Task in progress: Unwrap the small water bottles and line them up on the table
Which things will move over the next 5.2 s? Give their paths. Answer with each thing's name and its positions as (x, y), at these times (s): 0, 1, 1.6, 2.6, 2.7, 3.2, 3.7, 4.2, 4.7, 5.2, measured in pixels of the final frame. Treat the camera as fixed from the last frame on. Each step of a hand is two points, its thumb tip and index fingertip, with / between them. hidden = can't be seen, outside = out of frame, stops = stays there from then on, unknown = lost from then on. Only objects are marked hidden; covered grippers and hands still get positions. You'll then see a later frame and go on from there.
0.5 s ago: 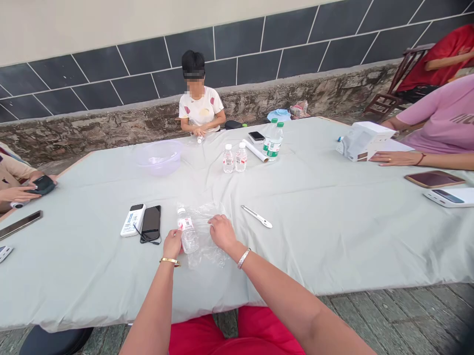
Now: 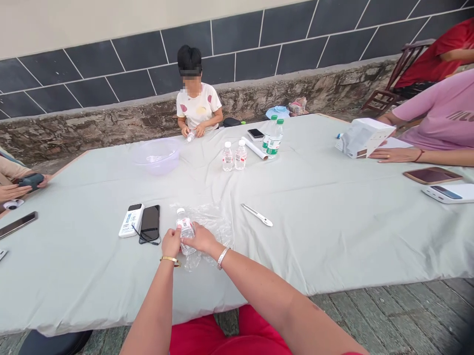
small red-label water bottle: (185, 232) (232, 209) (234, 207) (234, 207) (234, 207) (234, 207) (225, 190) (224, 167) (224, 158) (224, 158)
clear plastic wrap: (206, 237) hidden (201, 255) (202, 243) (201, 243) (202, 235) (191, 228) (162, 175) (168, 162) (174, 152)
right hand: (181, 240)/(189, 227) (227, 217)/(232, 212) (228, 230)/(226, 222) (216, 238)/(214, 235) (212, 240)/(212, 242) (219, 249)/(214, 244) (223, 200)/(231, 193) (222, 176)/(231, 172) (228, 180)/(230, 173) (220, 182)/(217, 181)

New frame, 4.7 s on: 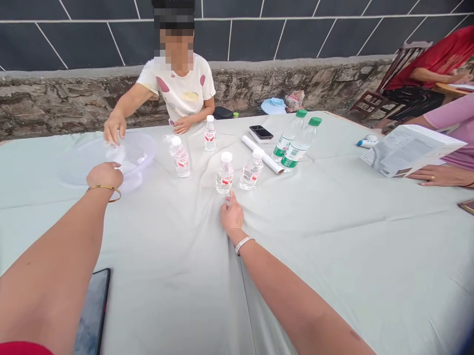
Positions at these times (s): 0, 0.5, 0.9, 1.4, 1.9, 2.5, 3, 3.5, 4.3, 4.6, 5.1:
small red-label water bottle: (180, 158) (180, 158) (179, 159) (183, 186) outside outside outside outside outside outside outside
clear plastic wrap: (126, 176) (137, 155) stops
clear plastic wrap: (179, 156) (179, 156) (178, 157) (182, 184) outside outside outside outside outside outside outside
white utility knife: (291, 299) (291, 299) (291, 299) (291, 299) (291, 299) (281, 292) (255, 311) hidden outside stops
left hand: (127, 165)/(120, 169) (182, 270)/(181, 248) (188, 283)/(185, 252) (186, 276)/(183, 252) (187, 327)/(193, 306) (233, 326)/(208, 302) (222, 321)/(212, 304) (220, 321)/(212, 307) (211, 318)/(206, 302) (224, 317)/(201, 289) (184, 326)/(167, 296)
right hand: (226, 205)/(228, 191) (215, 207)/(209, 203) (182, 177)/(193, 165) (182, 203)/(190, 191) (210, 337)/(216, 316) (292, 296)/(287, 293) (259, 287)/(244, 288) outside (243, 319)/(242, 326) (250, 323)/(249, 326) (254, 322)/(250, 302)

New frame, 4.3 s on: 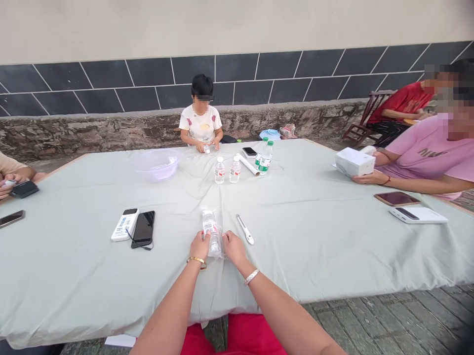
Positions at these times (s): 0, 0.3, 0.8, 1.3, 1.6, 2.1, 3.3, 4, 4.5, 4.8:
small red-label water bottle: (211, 233) (211, 228) (191, 234) (186, 235) (177, 237) (181, 236) (212, 227) (228, 227) (224, 210) (224, 210)
clear plastic wrap: (214, 237) (217, 240) (209, 245) (205, 242) (195, 240) (201, 238) (185, 235) (189, 247) (191, 248) (193, 270)
left hand: (207, 231)/(205, 232) (213, 228)/(202, 223) (193, 231)/(185, 223) (183, 235)/(179, 230) (169, 237)/(173, 242) (168, 237)/(171, 241) (160, 237)/(152, 231) (154, 264)/(155, 268) (169, 277)/(174, 267) (190, 268)/(188, 253)
right hand: (223, 233)/(223, 240) (227, 237)/(227, 244) (229, 239)/(229, 234) (221, 236)/(211, 235) (210, 235)/(204, 226) (173, 237)/(190, 222) (210, 234)/(217, 220) (225, 231)/(227, 226) (223, 221)/(229, 207) (195, 293)/(184, 245)

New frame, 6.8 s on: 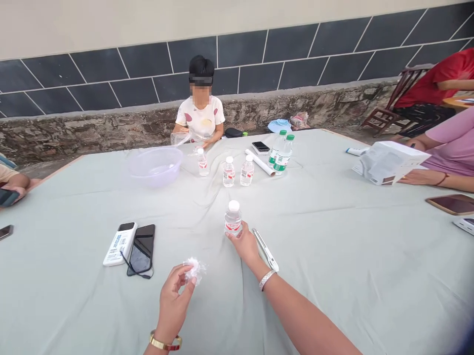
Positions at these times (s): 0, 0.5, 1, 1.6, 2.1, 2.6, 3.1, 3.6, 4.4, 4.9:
small red-label water bottle: (233, 221) (215, 176) (216, 169) stops
small red-label water bottle: (202, 163) (202, 163) (202, 163) (202, 163) (202, 163) (201, 159) (204, 187) (212, 248) (214, 245) (210, 245)
clear plastic wrap: (194, 269) (192, 274) (189, 268) (153, 162) (156, 171) stops
clear plastic wrap: (201, 161) (201, 161) (201, 161) (201, 161) (201, 161) (200, 159) (203, 186) (210, 244) stops
left hand: (194, 275)/(192, 268) (190, 270)/(189, 268) (188, 262)/(187, 262) (159, 166)/(152, 163) (193, 238)/(194, 224) (197, 239)/(196, 224) (197, 237)/(195, 223) (193, 240)/(189, 227) (192, 242)/(187, 229) (191, 248)/(191, 240)
right hand: (228, 232)/(237, 221) (212, 186)/(220, 180) (215, 186)/(224, 179) (208, 210)/(202, 205) (206, 207)/(202, 205) (200, 172)/(212, 167) unknown

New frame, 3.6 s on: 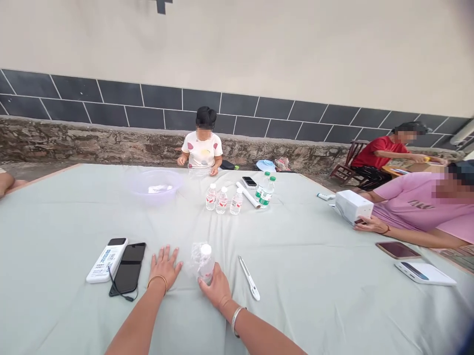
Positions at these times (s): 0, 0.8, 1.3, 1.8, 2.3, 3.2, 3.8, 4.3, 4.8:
small red-label water bottle: (205, 265) (204, 264) (206, 257) (210, 267) (215, 265) (215, 266) (217, 261) (216, 263) (218, 258)
clear plastic wrap: (203, 262) (202, 262) (205, 256) (210, 266) (216, 265) (215, 266) (218, 261) (218, 263) (222, 255)
white utility knife: (250, 279) (250, 279) (250, 279) (250, 279) (249, 262) (238, 311) (247, 264) (253, 272) (260, 277)
left hand: (181, 262)/(178, 249) (179, 264)/(175, 251) (179, 269)/(178, 262) (204, 273)/(202, 267) (216, 274)/(207, 265) (212, 273)/(208, 266) (219, 276)/(221, 281) (224, 283)/(230, 278) unknown
right hand: (203, 279)/(207, 270) (201, 279)/(205, 268) (201, 272)/(206, 264) (214, 264)/(216, 269) (251, 269)/(246, 274) (248, 312)/(237, 313) (240, 271)/(238, 264) (242, 273)/(240, 260) (215, 263)/(210, 255)

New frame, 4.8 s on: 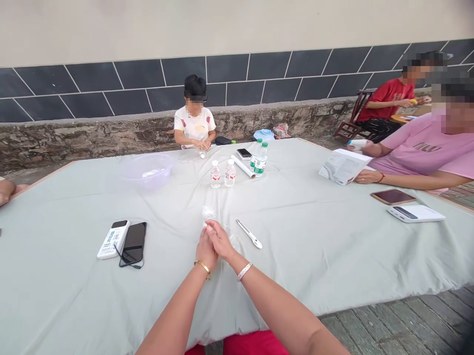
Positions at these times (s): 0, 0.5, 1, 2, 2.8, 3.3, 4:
small red-label water bottle: (210, 223) (198, 231) (201, 231) (202, 233) (221, 226) (226, 211) (222, 211)
clear plastic wrap: (210, 219) (209, 237) (213, 233) (194, 239) (198, 237) (184, 267) (180, 279)
right hand: (209, 229)/(205, 223) (218, 232)/(218, 224) (232, 220)/(228, 218) (200, 236)/(207, 216) (217, 233)/(225, 221) (220, 218)/(228, 207) (180, 316)/(168, 253)

